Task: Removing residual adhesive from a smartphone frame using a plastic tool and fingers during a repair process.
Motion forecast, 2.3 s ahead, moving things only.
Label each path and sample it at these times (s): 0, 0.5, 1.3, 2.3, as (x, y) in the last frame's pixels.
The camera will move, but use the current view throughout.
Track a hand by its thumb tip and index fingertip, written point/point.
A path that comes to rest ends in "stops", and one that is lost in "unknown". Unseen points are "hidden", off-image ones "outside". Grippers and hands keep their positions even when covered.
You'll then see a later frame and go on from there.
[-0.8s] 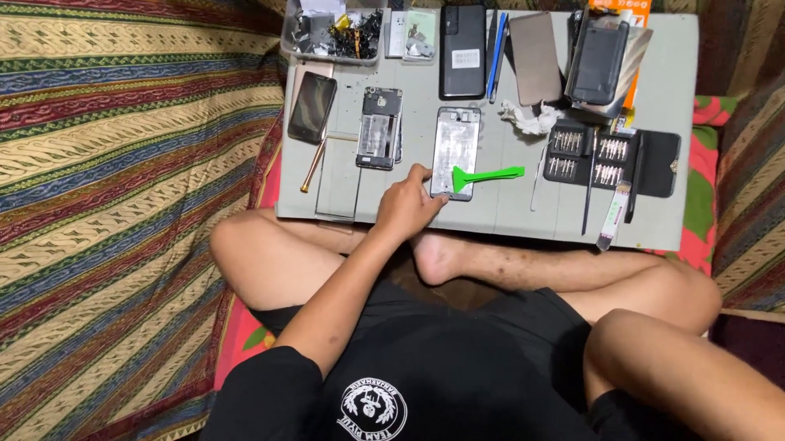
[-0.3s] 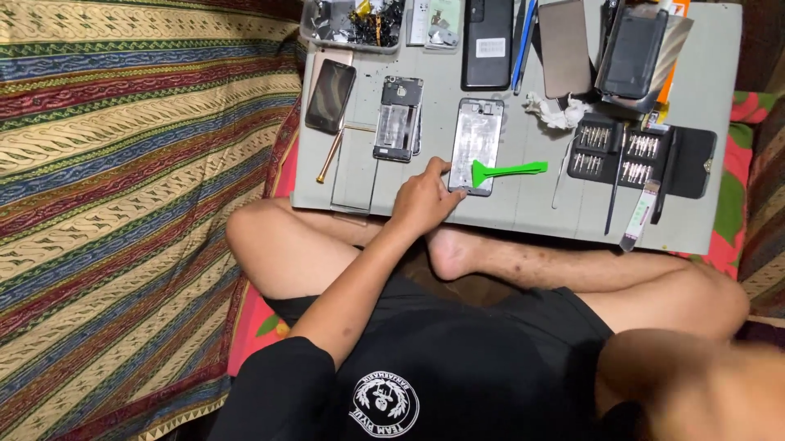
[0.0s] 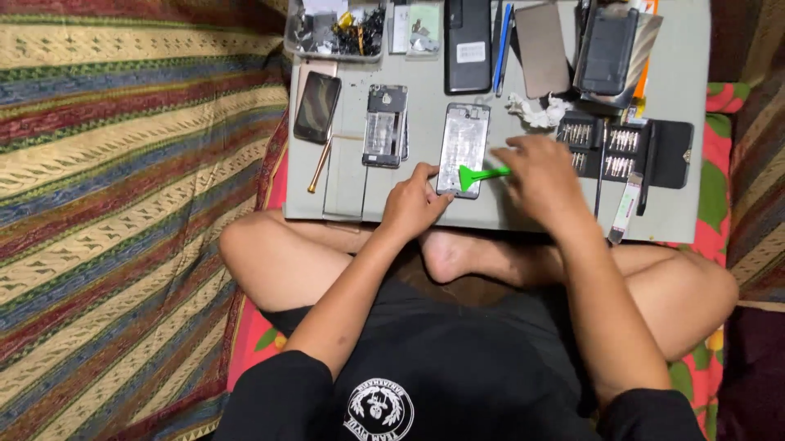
green plastic pry tool: (486, 174) (476, 157) (475, 172) (487, 155)
right hand: (508, 180)/(498, 156) (483, 165)/(479, 157) (481, 182)/(474, 174) (494, 158)/(511, 137)

